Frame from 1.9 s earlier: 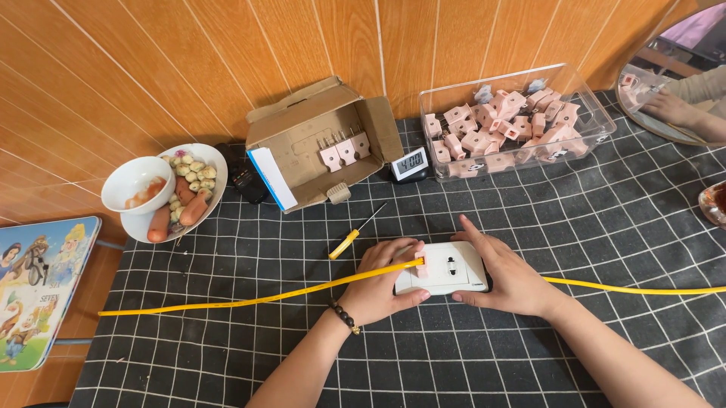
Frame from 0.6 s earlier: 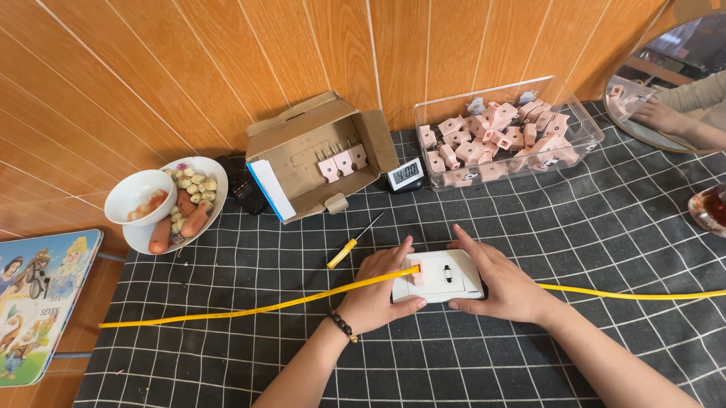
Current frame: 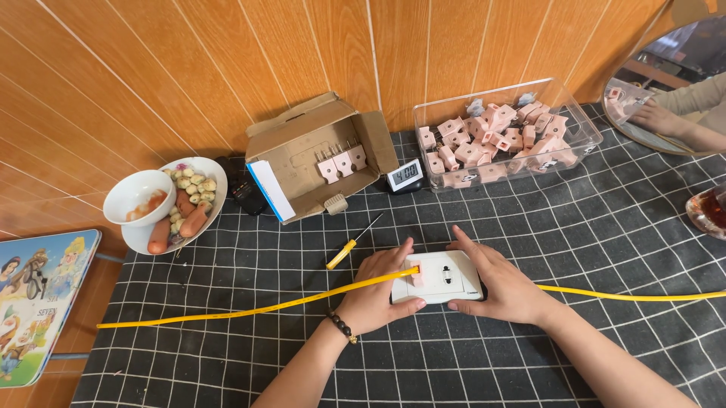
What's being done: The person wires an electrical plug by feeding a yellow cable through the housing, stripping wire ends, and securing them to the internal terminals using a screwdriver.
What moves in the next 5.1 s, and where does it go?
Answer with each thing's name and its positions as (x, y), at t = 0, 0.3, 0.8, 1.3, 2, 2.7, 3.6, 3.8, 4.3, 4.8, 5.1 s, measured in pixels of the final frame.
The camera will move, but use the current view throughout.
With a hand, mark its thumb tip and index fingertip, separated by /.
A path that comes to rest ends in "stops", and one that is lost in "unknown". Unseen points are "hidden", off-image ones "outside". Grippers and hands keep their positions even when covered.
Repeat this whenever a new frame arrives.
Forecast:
pink plug with yellow cable: (416, 274) (416, 274) (416, 274) (416, 274) (441, 271) (441, 278) stops
left hand: (420, 303)/(414, 243) (420, 303)/(416, 246) (420, 303)/(419, 247) (419, 302)/(417, 247) (450, 277)/(447, 258) (401, 336)/(392, 316) (176, 250)/(176, 243) (160, 241)/(162, 240) (142, 229)/(143, 214) (163, 214)/(164, 213) (161, 213)/(164, 210)
right hand: (454, 311)/(457, 229) (453, 310)/(456, 229) (452, 311)/(456, 229) (452, 311)/(455, 230) (443, 309)/(441, 250) (446, 312)/(439, 245) stops

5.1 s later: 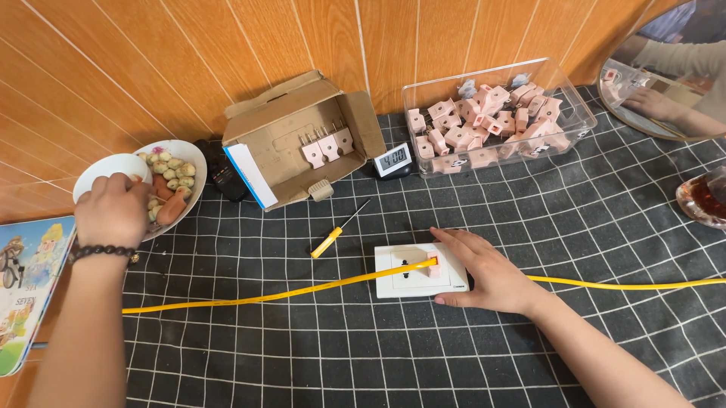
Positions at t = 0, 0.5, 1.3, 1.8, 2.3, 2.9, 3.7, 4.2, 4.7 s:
sausage piece: (171, 209) (171, 209) (164, 201) (163, 202) hidden hidden (118, 178) (108, 179) (125, 184)
left hand: (141, 200)/(144, 196) (150, 206)/(155, 203) (137, 189)/(141, 211) (149, 203)/(144, 224) (168, 201)/(174, 198) (167, 200)/(174, 205) (100, 169)/(97, 182) (132, 181)/(97, 190) (116, 174)/(97, 199)

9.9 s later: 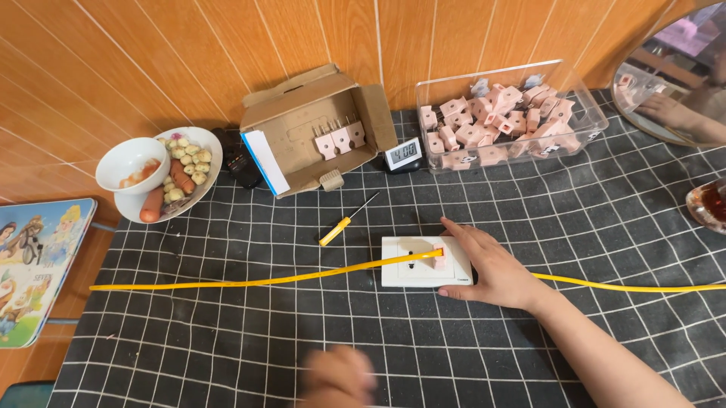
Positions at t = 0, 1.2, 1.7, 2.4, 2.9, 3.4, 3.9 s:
left hand: (357, 380)/(367, 392) (112, 174)/(102, 183) (95, 171)/(88, 173) (321, 405)/(322, 402) (442, 337)/(382, 348) (478, 350)/(414, 351) (391, 326)/(382, 292)
right hand: (442, 295)/(444, 220) (438, 299)/(438, 224) (438, 299)/(439, 224) (437, 297)/(436, 227) (434, 298)/(430, 234) (435, 298)/(434, 228) (438, 299)/(445, 216)

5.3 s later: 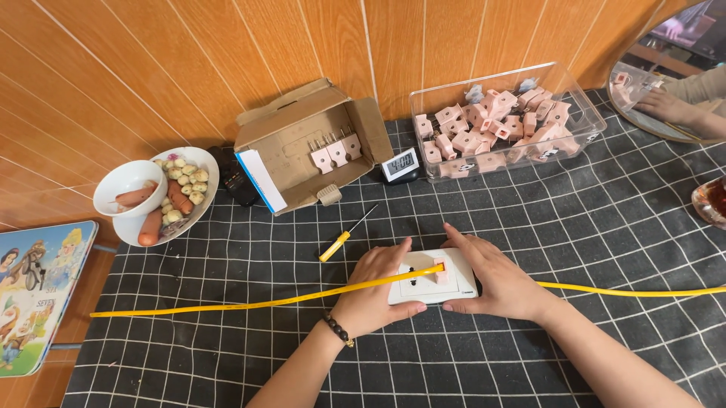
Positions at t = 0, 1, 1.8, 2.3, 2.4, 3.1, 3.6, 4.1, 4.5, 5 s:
pink plug with yellow cable: (440, 272) (440, 272) (440, 272) (440, 272) (440, 272) (440, 272) (436, 272) (419, 257) (422, 255) (432, 243)
white power socket box: (432, 277) (430, 274) (428, 276) (428, 276) (427, 276) (424, 278) (425, 278) (466, 240) (602, 190) (621, 188)
left hand: (418, 307)/(412, 245) (421, 305)/(415, 250) (422, 306)/(412, 244) (421, 306)/(415, 249) (422, 306)/(412, 241) (421, 307)/(410, 241) (438, 324)/(439, 298) (431, 303)/(418, 249) (433, 289)/(425, 243) (432, 296)/(428, 242)
right hand: (447, 310)/(449, 226) (445, 308)/(444, 225) (445, 310)/(444, 228) (445, 310)/(442, 229) (445, 310)/(442, 230) (444, 310)/(442, 229) (445, 311)/(441, 234) (474, 276)/(489, 208) (573, 202)/(638, 208) (545, 245)/(520, 253)

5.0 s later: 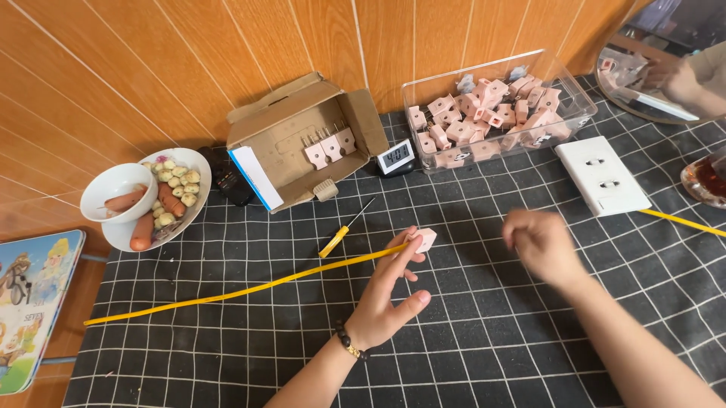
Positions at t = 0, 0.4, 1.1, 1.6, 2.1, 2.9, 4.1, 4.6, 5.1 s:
pink plug with yellow cable: (423, 239) (425, 236) (451, 234) (438, 282) (440, 248) (437, 244) stops
yellow-handled screwdriver: (343, 232) (343, 232) (343, 232) (342, 235) (368, 237) (377, 261) (380, 260) (379, 261) (378, 254)
left hand: (426, 292)/(420, 238) (438, 297)/(426, 238) (362, 254)/(358, 256) (339, 249)/(330, 231) (350, 250)/(357, 240) (370, 269)/(385, 261) (369, 249)/(376, 255) (368, 251)/(375, 253) (378, 254)/(378, 239)
right hand: (535, 236)/(511, 245) (437, 244)/(438, 276) (454, 233)/(445, 237) (442, 272)/(420, 277) (449, 239)/(425, 230) (451, 244)/(430, 227) (441, 246)/(438, 224) stops

